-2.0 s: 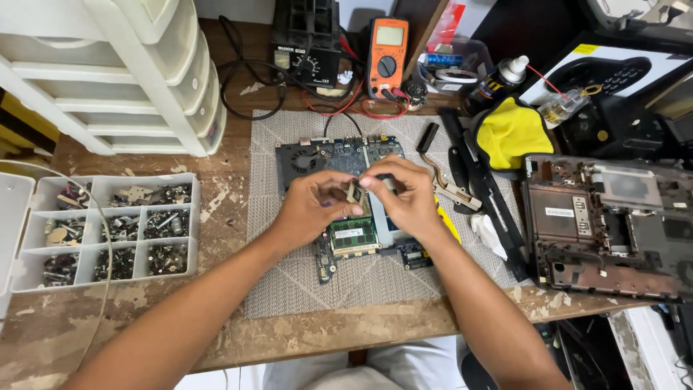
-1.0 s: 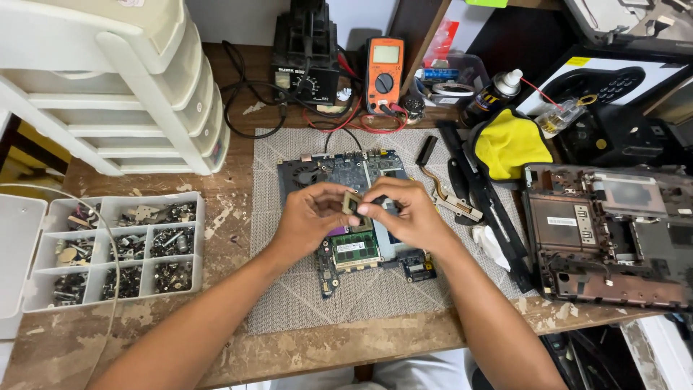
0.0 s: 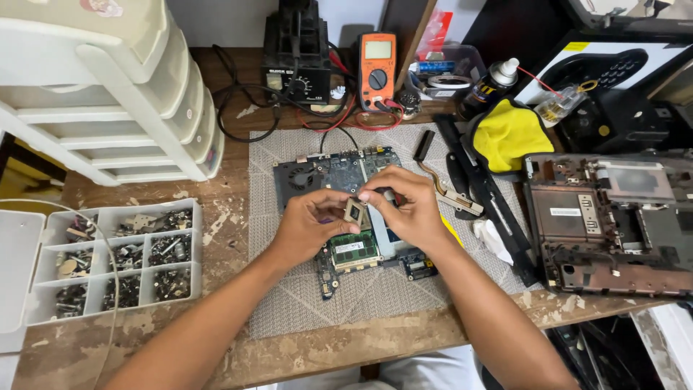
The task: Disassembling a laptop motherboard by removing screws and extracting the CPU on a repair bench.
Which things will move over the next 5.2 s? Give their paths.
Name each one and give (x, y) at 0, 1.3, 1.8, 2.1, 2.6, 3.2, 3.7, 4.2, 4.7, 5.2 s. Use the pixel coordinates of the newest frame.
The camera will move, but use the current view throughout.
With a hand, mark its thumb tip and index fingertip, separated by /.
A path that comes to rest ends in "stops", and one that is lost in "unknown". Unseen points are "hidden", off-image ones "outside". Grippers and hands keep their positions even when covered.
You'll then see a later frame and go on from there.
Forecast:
square CPU chip: (354, 212) (350, 206) (348, 207) (347, 206) (347, 206) (347, 202) (337, 195) (339, 199) (341, 205) (342, 205)
thin black hand tool: (384, 193) (380, 196) (374, 197) (373, 196) (374, 203) (386, 170) (371, 190) (362, 194) stops
left hand: (362, 229)/(354, 197) (357, 225)/(352, 193) (358, 225)/(351, 192) (356, 223)/(349, 191) (356, 224)/(350, 192) (349, 212)/(348, 196) (342, 207)/(340, 180) (340, 206)/(344, 187) (344, 212)/(347, 207) (342, 213)/(348, 208)
right hand: (360, 193)/(361, 195) (355, 193)/(355, 196) (351, 196)/(353, 199) (355, 196)/(354, 198) (354, 210)/(351, 210) (383, 175)/(378, 165) (364, 194)/(363, 189) (356, 194)/(349, 193) (354, 200)/(346, 197) (354, 199)/(347, 198)

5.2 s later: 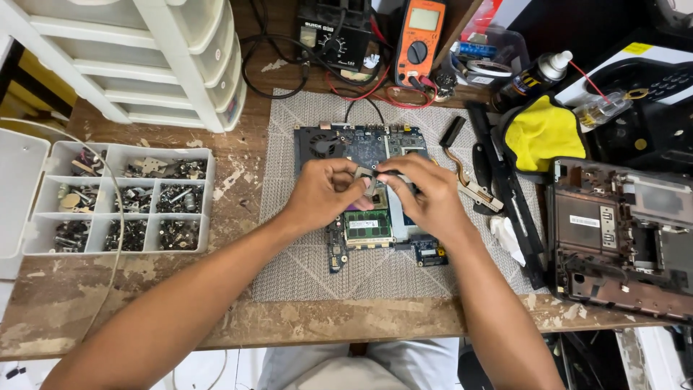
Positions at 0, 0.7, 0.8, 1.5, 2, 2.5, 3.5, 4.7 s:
left hand: (365, 187)/(370, 183) (370, 200)/(374, 189) (368, 201)/(375, 191) (369, 195)/(372, 179) (368, 189)/(375, 176) (368, 194)/(375, 180) (366, 189)/(371, 182) (370, 194)/(370, 186)

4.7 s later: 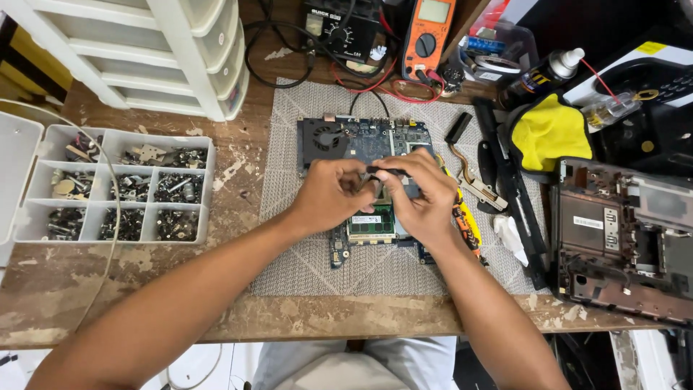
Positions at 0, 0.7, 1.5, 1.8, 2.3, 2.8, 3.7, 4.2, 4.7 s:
thin black hand tool: (390, 171) (386, 167) (391, 163) (394, 163) (399, 161) (400, 168) (394, 164) (412, 156) (390, 168)
left hand: (375, 189)/(375, 181) (376, 190)/(377, 173) (368, 182)/(374, 172) (369, 179)/(373, 168) (368, 174)/(373, 163) (374, 186)/(376, 177) (367, 179)/(370, 167) (362, 176)/(367, 170) (363, 177)/(362, 179)
right hand: (379, 169)/(376, 165) (378, 167)/(373, 164) (381, 164)/(376, 160) (384, 164)/(379, 160) (388, 163)/(385, 160) (390, 169)/(384, 165) (383, 166)/(379, 163) (400, 158)/(396, 154) (380, 168)/(374, 161)

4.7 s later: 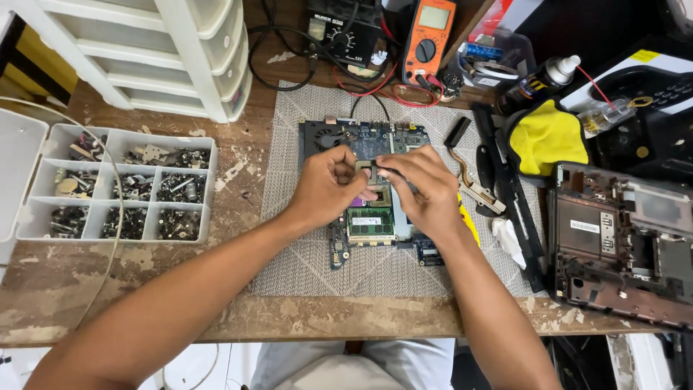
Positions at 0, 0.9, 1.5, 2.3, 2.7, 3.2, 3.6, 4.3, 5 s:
square CPU chip: (366, 171) (361, 165) (365, 169) (368, 170) (368, 175) (372, 177) (372, 180) (374, 187) (369, 170)
thin black hand tool: (391, 170) (381, 181) (388, 178) (395, 180) (390, 177) (411, 164) (396, 171) (390, 179) (413, 163)
left hand: (364, 179)/(362, 181) (363, 169)/(361, 171) (365, 174)/(363, 176) (366, 179)/(367, 177) (369, 182)/(371, 183) (368, 183)/(373, 183) (370, 187)/(374, 184) (369, 203)/(375, 190) (366, 178)/(374, 172)
right hand: (381, 170)/(375, 164) (376, 185)/(369, 182) (381, 181)/(375, 178) (385, 183)/(381, 180) (378, 178)/(374, 177) (399, 165)/(397, 163) (380, 172)/(379, 167) (378, 177)/(372, 173) (402, 164)/(398, 163)

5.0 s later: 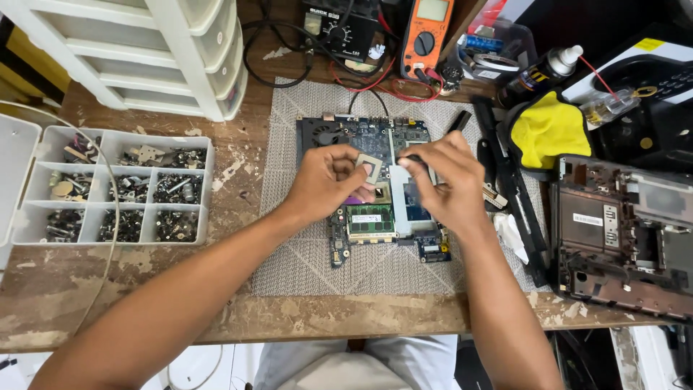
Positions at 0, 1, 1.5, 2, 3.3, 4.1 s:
thin black hand tool: (413, 159) (383, 185) (402, 166) (422, 150) (384, 174) (385, 176)
left hand: (366, 176)/(373, 170) (362, 164)/(367, 156) (363, 166)/(364, 160) (363, 166)/(364, 146) (360, 170)/(358, 159) (364, 177)/(363, 165)
right hand: (401, 161)/(398, 160) (374, 187)/(369, 186) (388, 166)/(385, 161) (412, 149)/(410, 144) (377, 174)/(370, 172) (379, 177)/(373, 168)

